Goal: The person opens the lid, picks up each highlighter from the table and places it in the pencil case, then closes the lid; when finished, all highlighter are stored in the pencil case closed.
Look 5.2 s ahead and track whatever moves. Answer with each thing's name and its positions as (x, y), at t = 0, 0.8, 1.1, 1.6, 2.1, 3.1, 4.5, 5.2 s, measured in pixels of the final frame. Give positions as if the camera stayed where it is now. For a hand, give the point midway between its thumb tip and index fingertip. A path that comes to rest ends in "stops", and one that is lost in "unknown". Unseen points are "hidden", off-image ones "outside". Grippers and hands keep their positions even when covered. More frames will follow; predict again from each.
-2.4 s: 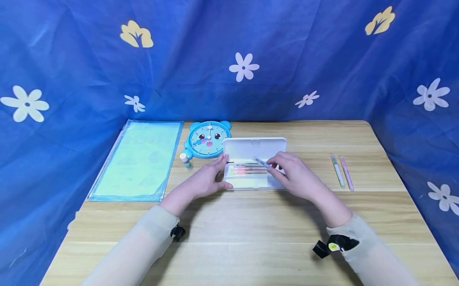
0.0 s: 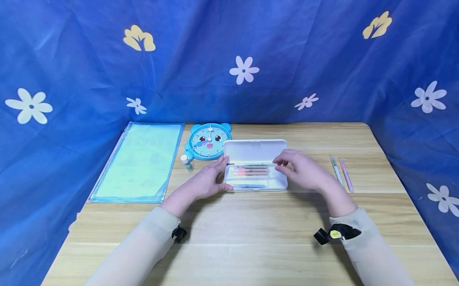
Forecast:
green highlighter: (337, 172) (337, 172) (337, 172) (335, 170) (331, 163) (305, 153) (247, 179) (246, 183)
right hand: (263, 166) (319, 160) (325, 170) (325, 173) (324, 166) (294, 155) (236, 180) (235, 184)

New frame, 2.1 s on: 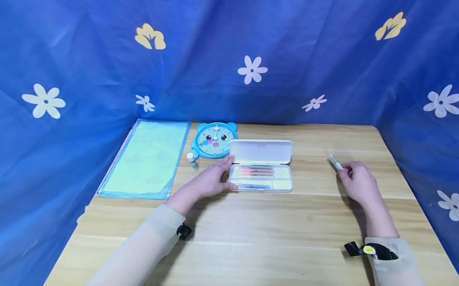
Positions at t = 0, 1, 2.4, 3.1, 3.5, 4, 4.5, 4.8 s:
green highlighter: (338, 166) (311, 155) (252, 179) (251, 183) (251, 184) (255, 184) stops
right hand: (330, 168) (301, 156) (241, 180) (240, 184) (242, 184) (246, 179) (272, 168) (290, 163)

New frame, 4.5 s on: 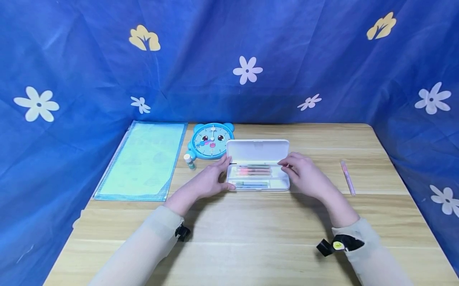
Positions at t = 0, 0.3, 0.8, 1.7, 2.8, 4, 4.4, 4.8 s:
pinkish-purple highlighter: (348, 177) (348, 177) (348, 177) (348, 177) (317, 154) (252, 174) (246, 180) (246, 180)
right hand: (269, 167) (287, 162) (314, 157) (335, 175) (305, 157) (240, 175) (235, 181) (236, 182)

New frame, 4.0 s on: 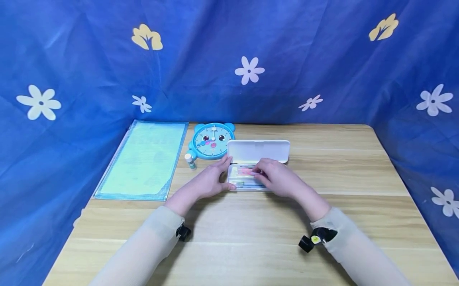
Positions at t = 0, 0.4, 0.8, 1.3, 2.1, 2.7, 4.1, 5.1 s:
right hand: (241, 175) (236, 181) (236, 182) (236, 182) (255, 163) (281, 137) (272, 147) (273, 157)

